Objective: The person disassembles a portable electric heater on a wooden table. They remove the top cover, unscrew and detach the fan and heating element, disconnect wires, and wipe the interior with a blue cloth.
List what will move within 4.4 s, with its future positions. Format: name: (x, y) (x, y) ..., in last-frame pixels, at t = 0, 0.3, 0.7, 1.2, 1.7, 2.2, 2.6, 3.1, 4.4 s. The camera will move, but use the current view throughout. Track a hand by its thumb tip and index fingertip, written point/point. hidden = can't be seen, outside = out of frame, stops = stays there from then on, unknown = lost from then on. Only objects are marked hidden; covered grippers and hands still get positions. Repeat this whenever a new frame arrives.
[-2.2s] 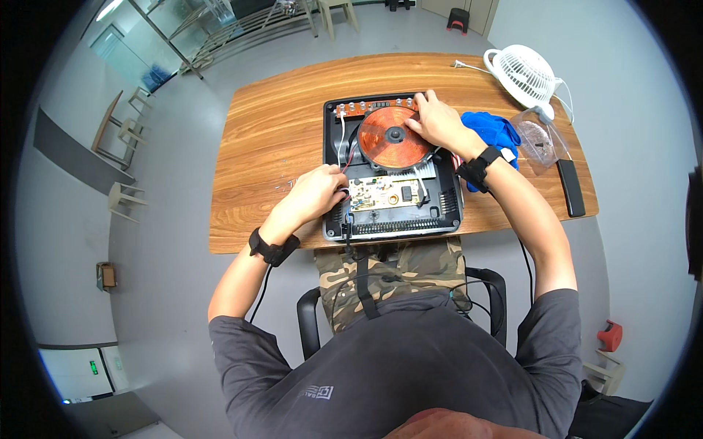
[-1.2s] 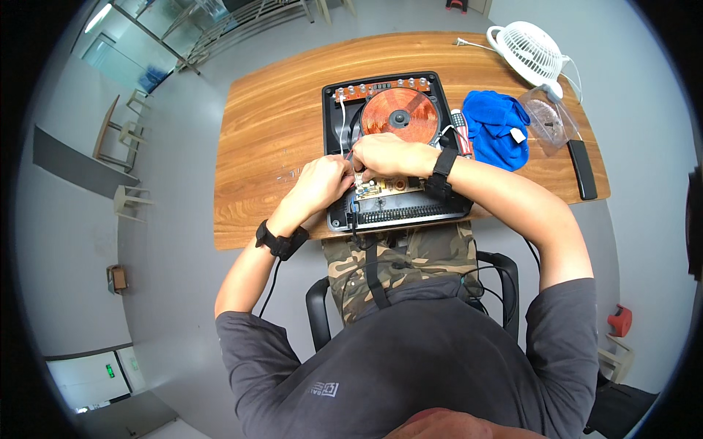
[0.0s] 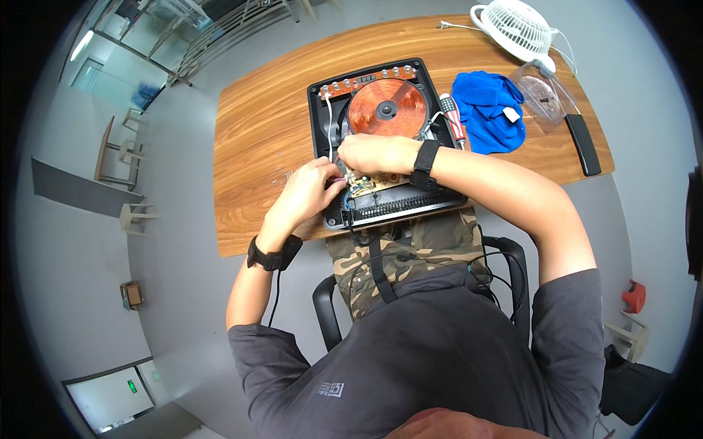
white ribbon cable: (331, 127) (331, 127) (333, 128) (333, 129) (331, 130) (313, 132) stops
left hand: (340, 184)/(337, 180) (344, 186)/(342, 179) (345, 177)/(344, 173) (344, 177)/(341, 175) (340, 175)/(336, 175) (295, 169)/(293, 167) (303, 176)/(304, 166) (337, 184)/(334, 176) (370, 191)/(372, 169)
right hand: (356, 169)/(352, 167) (356, 173)/(353, 168) (354, 178)/(354, 168) (359, 176)/(353, 168) (358, 177)/(352, 166) (361, 177)/(359, 165) (358, 178)/(358, 166) (358, 176)/(356, 165) (383, 158)/(362, 97)

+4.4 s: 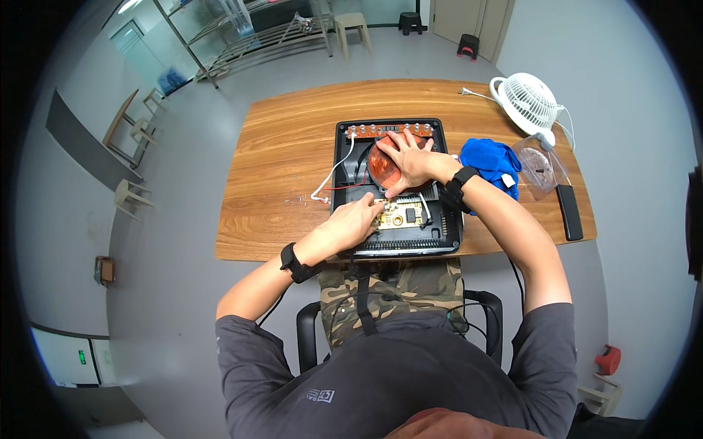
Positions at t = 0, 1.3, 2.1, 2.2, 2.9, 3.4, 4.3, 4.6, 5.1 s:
round copper heating coil: (392, 162) (404, 165) (348, 148) (336, 148) (281, 174) (281, 181) (273, 186) (271, 183) (268, 183)
beige circuit board: (398, 214) (398, 216) (337, 215) (326, 216) (263, 220) (262, 220) (260, 220) (263, 220) (256, 220)
left hand: (373, 229)/(379, 210) (373, 225)/(376, 215) (308, 231)/(310, 215) (297, 231)/(299, 215) (255, 234)/(255, 224) (255, 235)/(254, 225) (247, 230)/(247, 218) (259, 220)/(259, 205) (340, 181)/(343, 169)
right hand: (390, 202)/(383, 144) (396, 126)/(409, 138) (346, 103)/(349, 124) (336, 103)/(340, 124) (279, 143)/(288, 155) (279, 153)/(290, 161) (272, 168)/(281, 161) (277, 158)/(284, 151) (446, 119)/(454, 125)

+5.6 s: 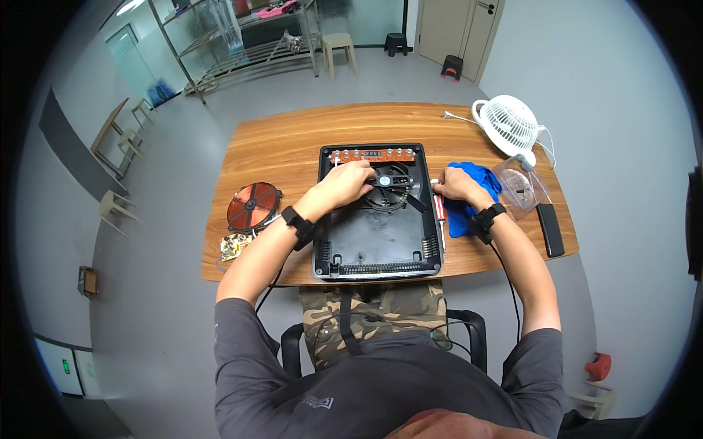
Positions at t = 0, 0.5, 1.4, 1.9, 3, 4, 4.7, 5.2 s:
red and white screwdriver: (439, 206) (443, 199) (414, 149) (416, 150) (409, 152) (418, 149) (422, 147) (424, 147)
right hand: (433, 187)/(443, 188) (437, 185)/(448, 179) (417, 137)/(432, 129) (420, 137)/(434, 128) (404, 135)/(427, 132) (409, 139)/(420, 137) (400, 140)/(418, 132) (412, 135)/(420, 132)

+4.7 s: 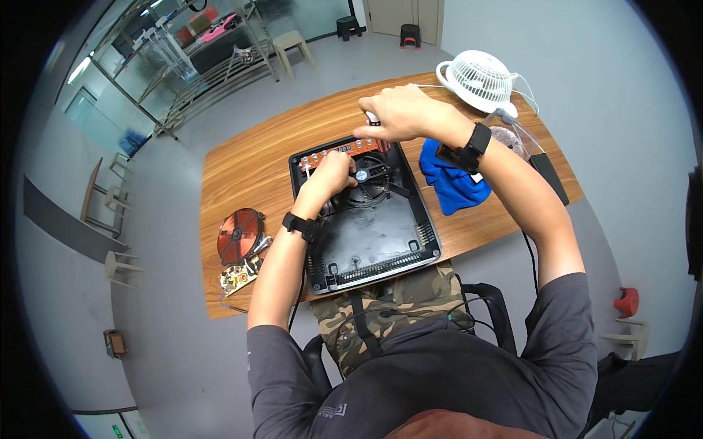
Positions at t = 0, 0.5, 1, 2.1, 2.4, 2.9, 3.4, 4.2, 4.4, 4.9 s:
left hand: (353, 185)/(351, 172) (352, 185)/(350, 173) (353, 185)/(351, 172) (354, 186)/(351, 173) (355, 186)/(352, 172) (354, 187)/(352, 173) (354, 186)/(350, 172) (360, 176)/(353, 169) (374, 170)/(373, 161) (385, 164)/(388, 143)
right hand: (361, 130)/(380, 116) (374, 120)/(382, 115) (357, 124)/(375, 116) (366, 125)/(373, 117) (366, 130)/(376, 115) (371, 129)/(380, 109) (379, 129)/(379, 104) (377, 129)/(378, 111) (373, 130)/(378, 107) (378, 127)/(390, 101)

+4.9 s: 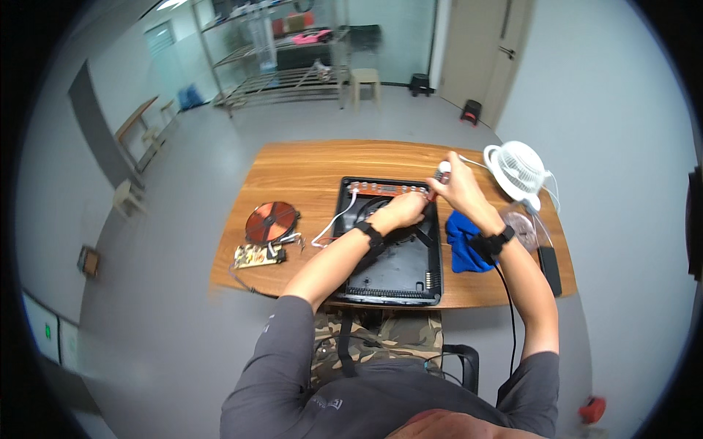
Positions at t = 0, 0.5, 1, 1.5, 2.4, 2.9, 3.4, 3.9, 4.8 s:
red and white screwdriver: (437, 183) (440, 168) (399, 179) (380, 178) (378, 177) (382, 180) (381, 181) (380, 183) (372, 183)
left hand: (419, 215)/(428, 199) (398, 204)/(395, 200) (324, 218)/(322, 214) (342, 199)/(341, 193) (375, 193)/(376, 188) (379, 195)/(378, 187) stops
right hand: (429, 181)/(445, 164) (435, 155)/(451, 145) (391, 170)/(407, 159) (370, 171)/(388, 160) (368, 174)/(385, 159) (371, 168)/(390, 165) (373, 169)/(392, 169) (373, 175)/(386, 169) (369, 168)/(380, 170)

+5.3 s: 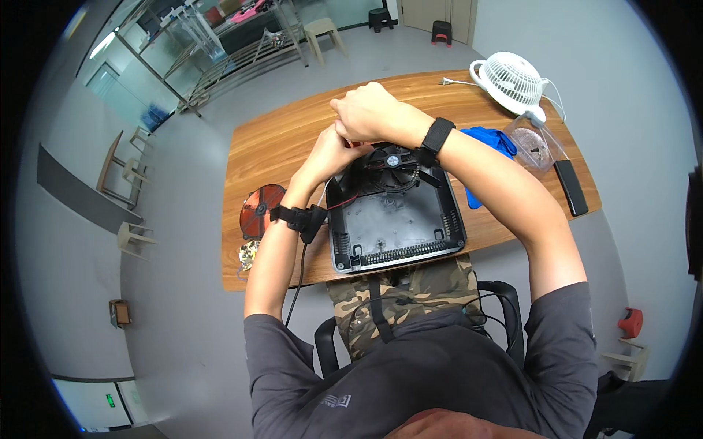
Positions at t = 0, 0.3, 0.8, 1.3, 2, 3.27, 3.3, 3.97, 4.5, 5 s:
left hand: (369, 147)/(360, 137) (365, 145)/(357, 140) (365, 150)/(355, 144) (364, 150)/(355, 143) (368, 150)/(361, 141) (366, 148)/(357, 144) (366, 148)/(357, 143) (366, 149)/(356, 138) (369, 144)/(357, 139) (359, 159)/(355, 149)

